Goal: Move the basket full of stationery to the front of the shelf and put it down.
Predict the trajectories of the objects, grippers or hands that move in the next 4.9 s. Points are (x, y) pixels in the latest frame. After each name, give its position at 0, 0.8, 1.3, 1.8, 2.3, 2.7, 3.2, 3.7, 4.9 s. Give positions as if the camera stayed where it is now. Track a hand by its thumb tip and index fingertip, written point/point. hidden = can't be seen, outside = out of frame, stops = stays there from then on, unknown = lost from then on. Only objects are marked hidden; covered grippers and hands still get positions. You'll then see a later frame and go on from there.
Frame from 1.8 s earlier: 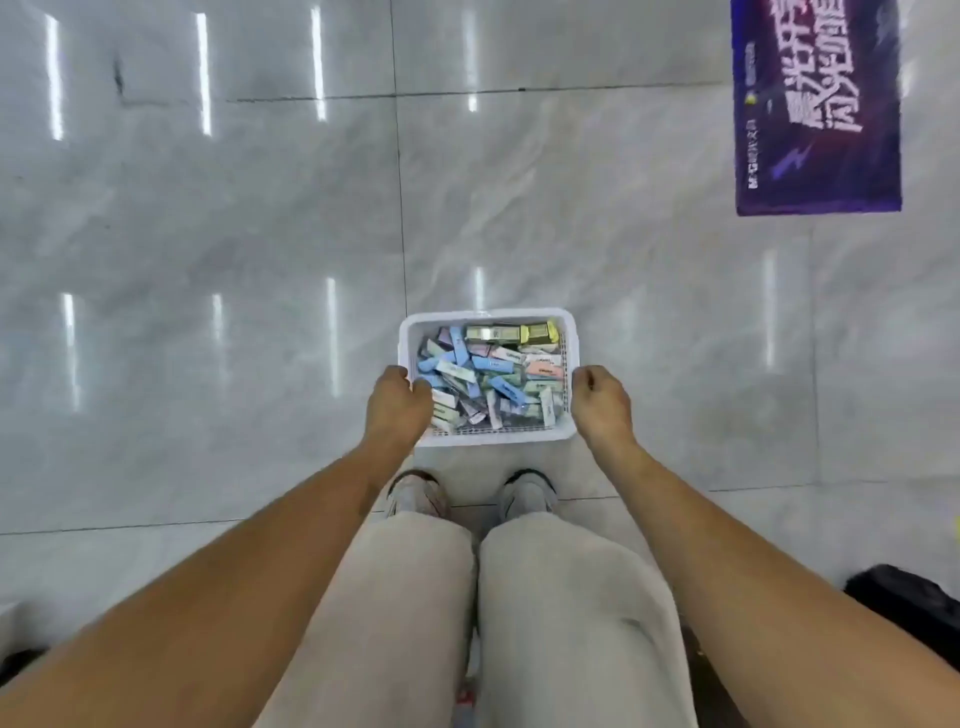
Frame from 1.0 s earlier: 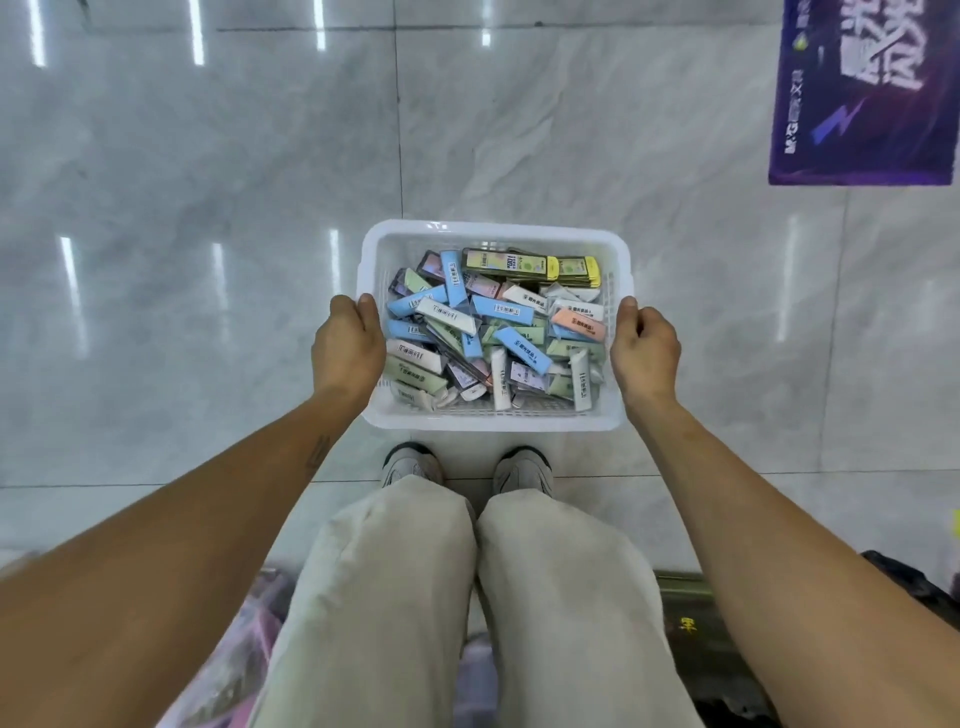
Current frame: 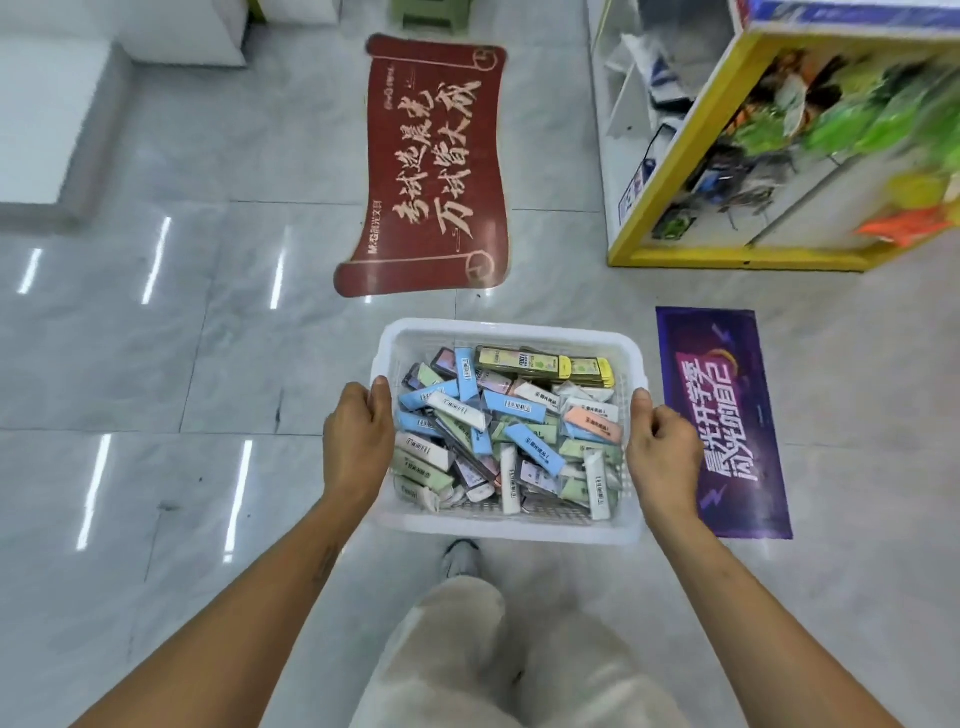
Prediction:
white plastic basket of stationery: (509, 431) outside outside outside outside outside outside outside outside
left hand: (377, 380)/(375, 419) outside outside outside outside outside outside outside outside
right hand: (642, 393)/(640, 443) outside outside outside outside outside outside outside outside

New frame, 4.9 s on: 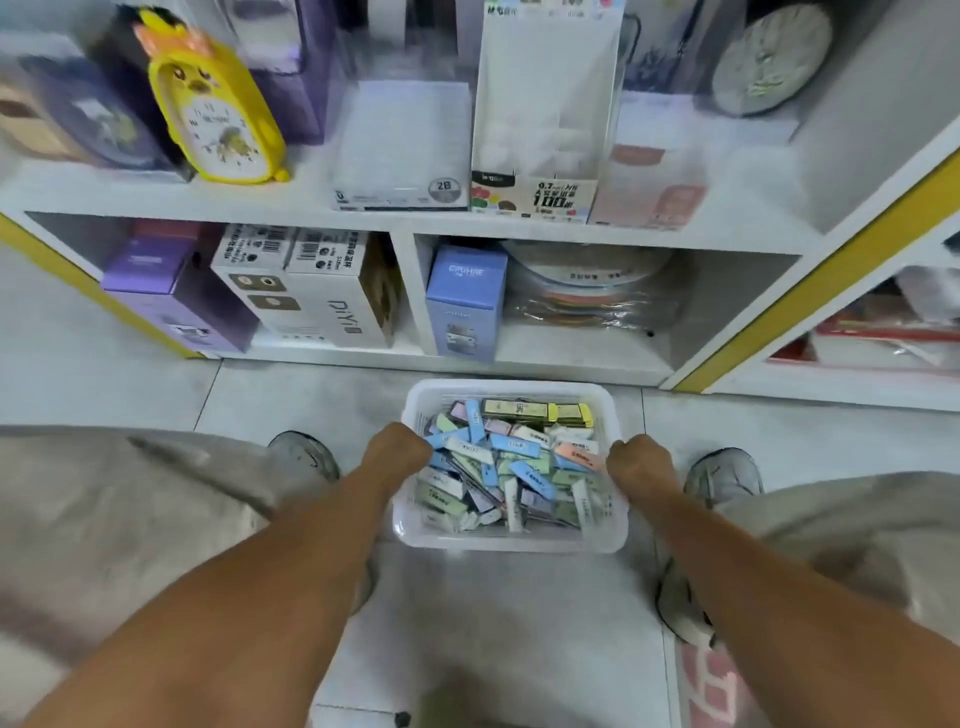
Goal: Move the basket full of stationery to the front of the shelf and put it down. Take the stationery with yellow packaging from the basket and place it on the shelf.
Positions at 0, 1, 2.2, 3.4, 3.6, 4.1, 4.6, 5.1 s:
bunch of yellow pencil lead cases: (525, 411) (545, 438) (542, 441) (525, 457) (522, 463) (516, 426) (466, 331) (414, 140)
yellow pencil lead case: hidden hidden hidden hidden hidden hidden (546, 309) (646, 48)
white pencil lead case: hidden hidden hidden hidden hidden hidden (489, 359) (433, 147)
left hand: (424, 453)/(415, 456) (519, 500)/(520, 432) (517, 460)/(517, 428) (512, 477)/(515, 442) (510, 481)/(510, 446) (515, 462)/(511, 447) (498, 378)/(502, 364) (463, 144)/(457, 139)
right hand: (616, 448)/(616, 462) (562, 471)/(560, 455) (554, 455)/(562, 432) (549, 466)/(535, 423) (545, 471)/(533, 425) (570, 420)/(566, 400) (580, 288)/(580, 281) (691, 2)/outside

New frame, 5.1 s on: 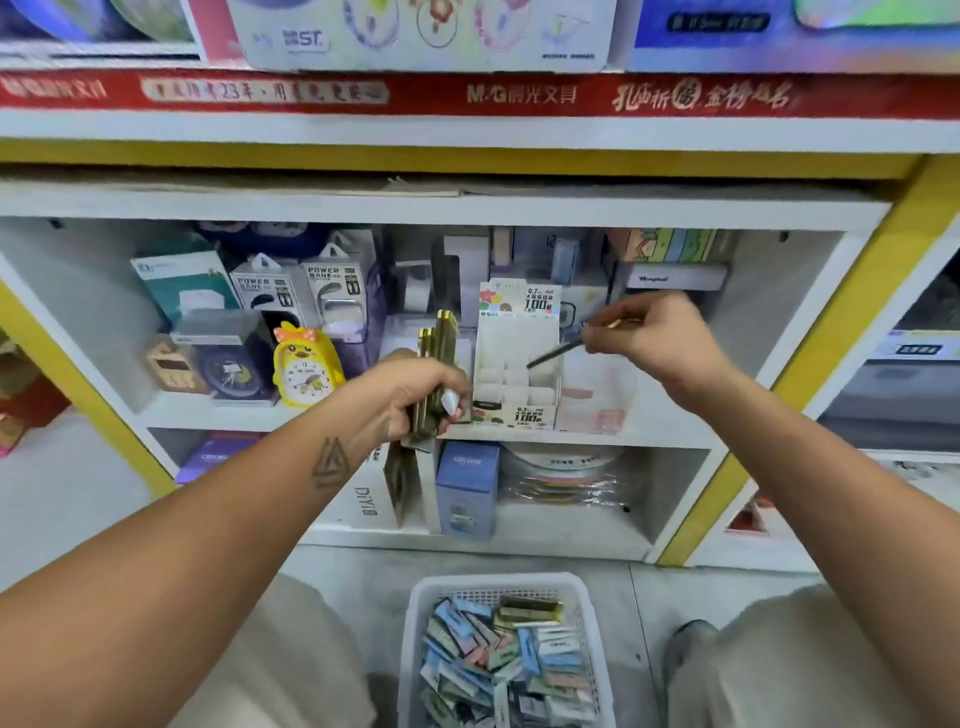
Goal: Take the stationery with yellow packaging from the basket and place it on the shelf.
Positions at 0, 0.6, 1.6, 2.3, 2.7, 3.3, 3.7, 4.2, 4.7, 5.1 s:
bunch of yellow pencil lead cases: (432, 378) (443, 369) (445, 357) (362, 350) (309, 365) (308, 377) (317, 377) (335, 376) (399, 374) (455, 376)
yellow pencil lead case: (567, 348) (503, 327) (489, 345) stops
white pencil lead case: (450, 401) (460, 390) (490, 351) (444, 362) (405, 362) (384, 392) (373, 399) (374, 401) hidden hidden
left hand: (467, 398)/(464, 397) (477, 383)/(458, 374) (487, 355)/(492, 363) (401, 348)/(390, 350) (350, 366)/(346, 369) (348, 380)/(341, 381) (356, 378)/(349, 380) (378, 377)/(368, 381) (432, 360)/(430, 372) (498, 358)/(491, 374)
right hand: (584, 335)/(592, 330) (521, 313)/(514, 300) (507, 329)/(506, 331) (447, 351)/(439, 329) (423, 360)/(420, 355) (390, 373)/(388, 372) (383, 385)/(384, 383) (447, 417)/(444, 413) (484, 398)/(499, 394) (504, 340)/(502, 345)

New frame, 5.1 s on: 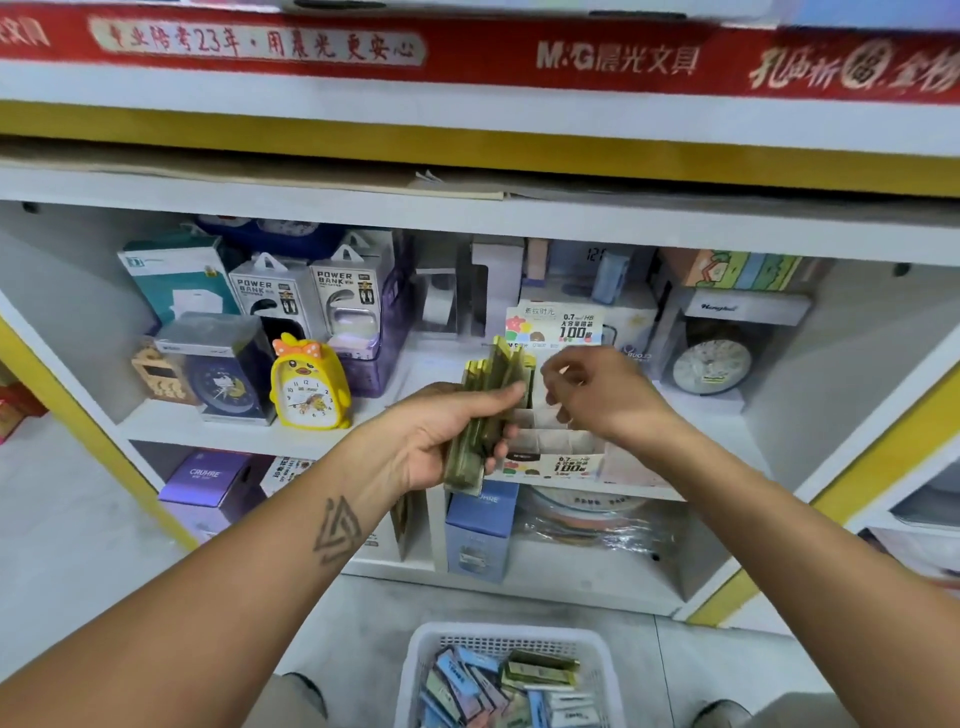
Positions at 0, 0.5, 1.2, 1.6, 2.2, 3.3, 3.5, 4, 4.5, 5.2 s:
bunch of yellow pencil lead cases: (482, 417) (475, 411) (455, 396) (461, 405) (457, 411) (479, 418) (482, 416) (482, 417) (484, 420) (474, 419)
yellow pencil lead case: hidden (544, 392) (525, 368) (520, 379) stops
yellow pencil lead case: hidden hidden hidden (490, 375) (565, 387) hidden hidden (546, 372) hidden hidden
yellow pencil lead case: hidden hidden hidden hidden hidden (514, 411) (541, 410) (558, 371) (550, 384) (549, 382)
yellow pencil lead case: hidden hidden hidden hidden hidden hidden hidden hidden (501, 420) (561, 398)
left hand: (536, 399)/(524, 416) (521, 389)/(515, 403) (482, 370)/(489, 382) (500, 373)/(511, 385) (500, 370)/(491, 395) (516, 407)/(526, 398) (513, 402)/(520, 399) (485, 406)/(501, 402) (509, 410)/(518, 408) (485, 382)/(503, 398)
right hand: (541, 373)/(537, 377) (558, 356)/(559, 351) (536, 354)/(537, 341) (541, 339)/(529, 332) (571, 351)/(580, 349) (521, 368)/(520, 359) (551, 371)/(548, 359) (580, 347)/(568, 348) (569, 362)/(563, 369) (572, 361)/(578, 354)

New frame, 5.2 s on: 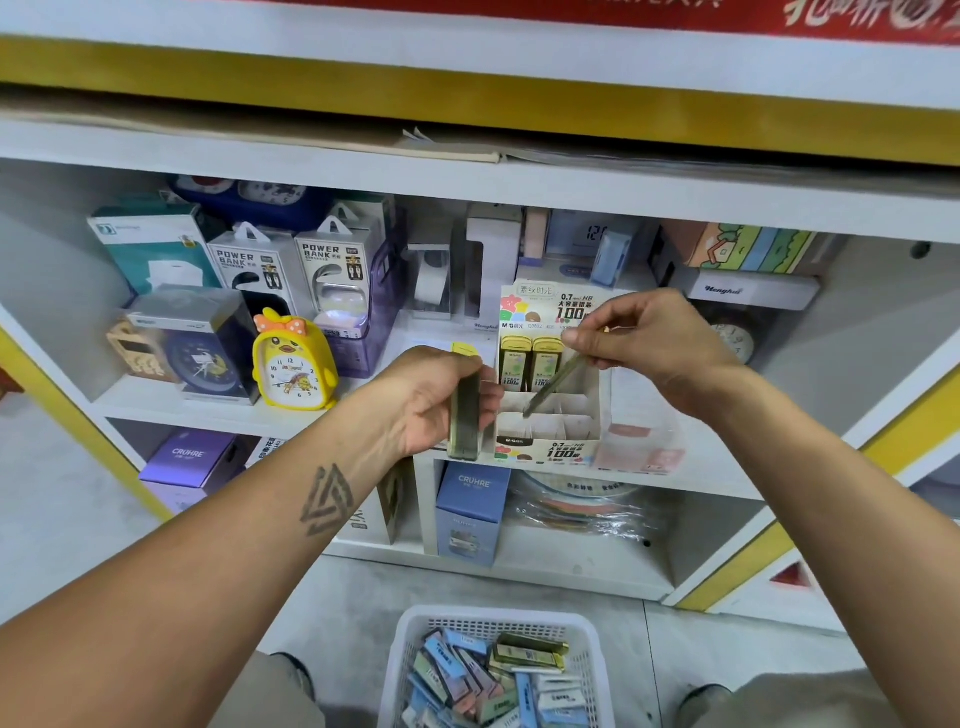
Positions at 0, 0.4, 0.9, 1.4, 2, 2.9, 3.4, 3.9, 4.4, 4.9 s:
yellow pencil lead case: (545, 365) hidden hidden hidden hidden hidden (545, 365) (553, 345) (527, 366) (527, 379)
yellow pencil lead case: (557, 381) (545, 352) (516, 363) hidden hidden hidden hidden hidden hidden hidden
yellow pencil lead case: hidden (467, 403) (470, 395) (504, 395) (515, 379) (511, 365) (519, 364) (516, 365) (507, 363) (507, 363)
left hand: (477, 363)/(496, 380) (479, 353)/(493, 372) (478, 383)/(483, 361) (517, 391)/(504, 364) (503, 417)/(488, 383) (493, 432)/(489, 406) (486, 408)/(514, 328) (482, 411)/(513, 329) (469, 417)/(485, 335) (476, 413)/(497, 340)
right hand: (569, 343)/(575, 336) (558, 333)/(555, 331) (528, 344)/(523, 344) (517, 352)/(517, 342) (523, 355)/(520, 347) (539, 345)/(520, 339) (565, 359)/(556, 338) (564, 321)/(565, 308) (541, 342)/(542, 323) (540, 360)/(538, 348)

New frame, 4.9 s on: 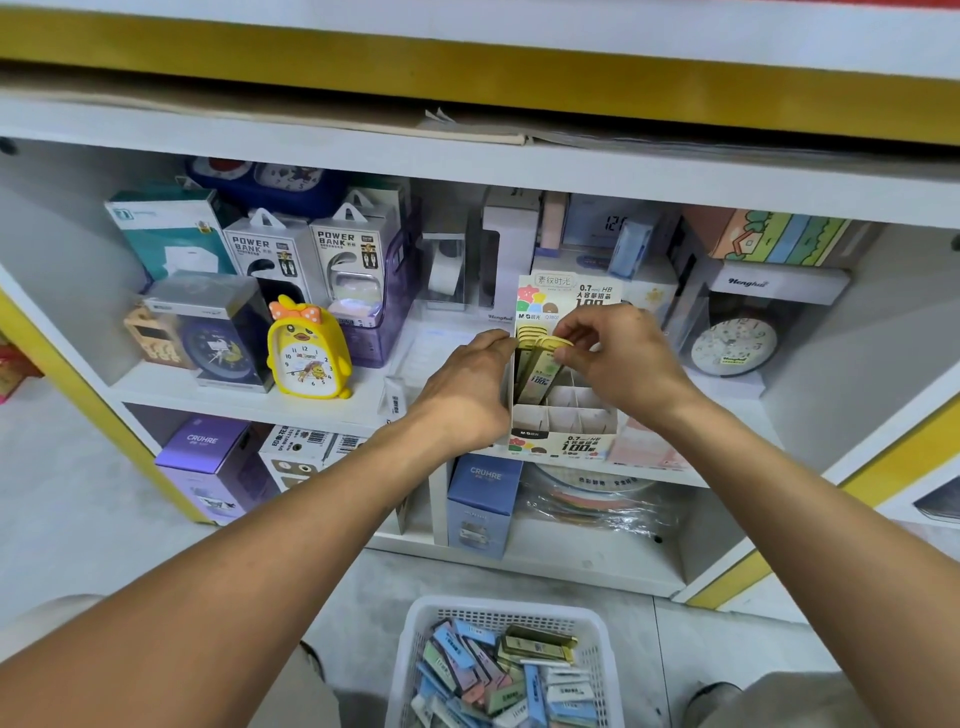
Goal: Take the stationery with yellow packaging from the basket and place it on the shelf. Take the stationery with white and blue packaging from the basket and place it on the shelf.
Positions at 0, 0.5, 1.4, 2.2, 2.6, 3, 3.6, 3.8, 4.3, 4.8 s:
handful of yellow and white lead cases: (537, 644) (537, 644) (537, 644) (556, 652) (551, 651) (556, 663) (553, 670) (553, 670) (543, 663) (525, 664)
left hand: (491, 404)/(513, 331) (487, 407)/(507, 332) outside/(476, 685) (537, 702)/(542, 631) (535, 697)/(536, 640) (536, 718)/(543, 650) (528, 713)/(537, 662) (521, 702)/(540, 659) (500, 687)/(528, 652) (518, 711)/(521, 669)
right hand: (557, 351)/(556, 339) (564, 352)/(549, 350) outside/(535, 684) (550, 700)/(566, 639) (556, 699)/(555, 666) outside/(563, 688) outside/(557, 692) (560, 720)/(558, 687) (561, 688)/(565, 675) (569, 704)/(567, 641)

